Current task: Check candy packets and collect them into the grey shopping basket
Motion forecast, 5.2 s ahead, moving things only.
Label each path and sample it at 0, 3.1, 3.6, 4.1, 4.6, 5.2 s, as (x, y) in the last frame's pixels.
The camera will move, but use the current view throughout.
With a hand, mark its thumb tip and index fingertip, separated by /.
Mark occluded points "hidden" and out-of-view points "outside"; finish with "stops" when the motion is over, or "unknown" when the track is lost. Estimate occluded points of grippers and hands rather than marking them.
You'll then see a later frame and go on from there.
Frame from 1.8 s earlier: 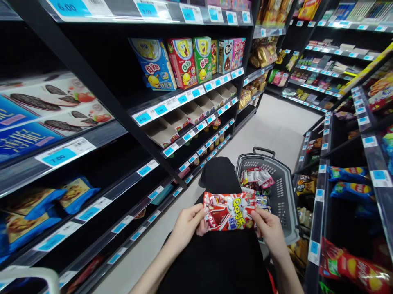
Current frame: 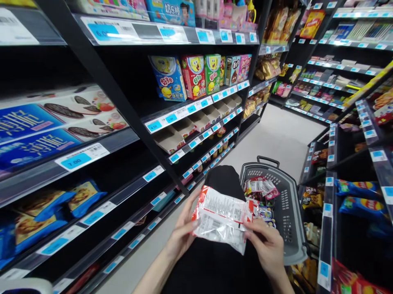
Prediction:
red and white cola candy packet: hidden hidden (125, 164) (178, 193) (223, 242) (229, 227)

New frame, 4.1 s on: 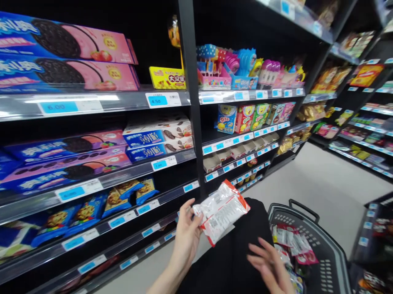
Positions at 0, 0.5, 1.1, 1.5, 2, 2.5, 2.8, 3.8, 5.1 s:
red and white cola candy packet: (221, 212) (255, 283) (259, 270) (259, 273) (260, 275) (267, 270) (265, 280) (265, 274) (272, 277)
left hand: (203, 211)/(195, 201) (241, 274)/(239, 228) (251, 264)/(251, 268) (253, 266)/(249, 268) (246, 261)/(252, 260) (251, 256)/(251, 262) (255, 258)/(253, 263) (252, 267)/(255, 239) (247, 268)/(255, 254)

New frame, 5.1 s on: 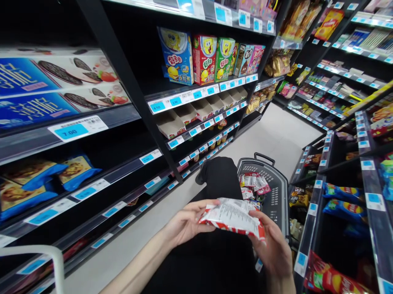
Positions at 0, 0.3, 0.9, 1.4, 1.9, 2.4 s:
red and white cola candy packet: (232, 217) (230, 208) (230, 210) (229, 227) (225, 213) (220, 200)
left hand: (209, 219)/(218, 204) (213, 205)/(207, 219) (211, 204)/(215, 212) (215, 225)/(215, 190) (224, 219)/(225, 209) (204, 206)/(199, 178)
right hand: (263, 223)/(252, 214) (252, 213)/(247, 220) (258, 222)/(252, 220) (250, 222)/(251, 210) (256, 204)/(254, 190) (237, 214)/(249, 192)

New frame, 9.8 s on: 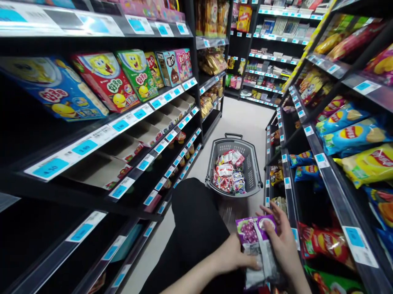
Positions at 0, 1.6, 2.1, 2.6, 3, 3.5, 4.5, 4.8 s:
purple grape candy packet: (259, 249) (252, 221) (255, 217) (256, 228) (251, 227) (252, 228) (261, 237) (254, 222)
left hand: (264, 273)/(264, 238) (252, 243)/(253, 231) (253, 243)/(250, 227) (245, 225)/(244, 229) (244, 218)/(236, 212) (245, 222)/(241, 202) (260, 261)/(257, 223) (247, 227)/(234, 193)

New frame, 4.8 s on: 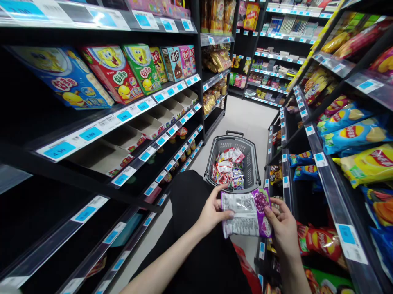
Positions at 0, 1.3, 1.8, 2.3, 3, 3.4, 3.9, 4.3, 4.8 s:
purple grape candy packet: (246, 213) (244, 213) (247, 208) (245, 216) (247, 222) (249, 233) (240, 207) (240, 219) (242, 219)
left hand: (237, 216)/(229, 185) (233, 201)/(227, 203) (232, 207)/(234, 205) (225, 198)/(217, 216) (229, 227)/(226, 182) (248, 234)/(248, 226) (231, 208)/(224, 186) (228, 225)/(232, 213) (230, 223)/(236, 215)
right hand: (265, 206)/(265, 201) (261, 207)/(262, 213) (275, 222)/(267, 204) (264, 219)/(262, 229) (266, 221)/(265, 210) (272, 209)/(270, 194) (256, 227)/(259, 217) (263, 222)/(259, 225) (263, 216)/(263, 223)

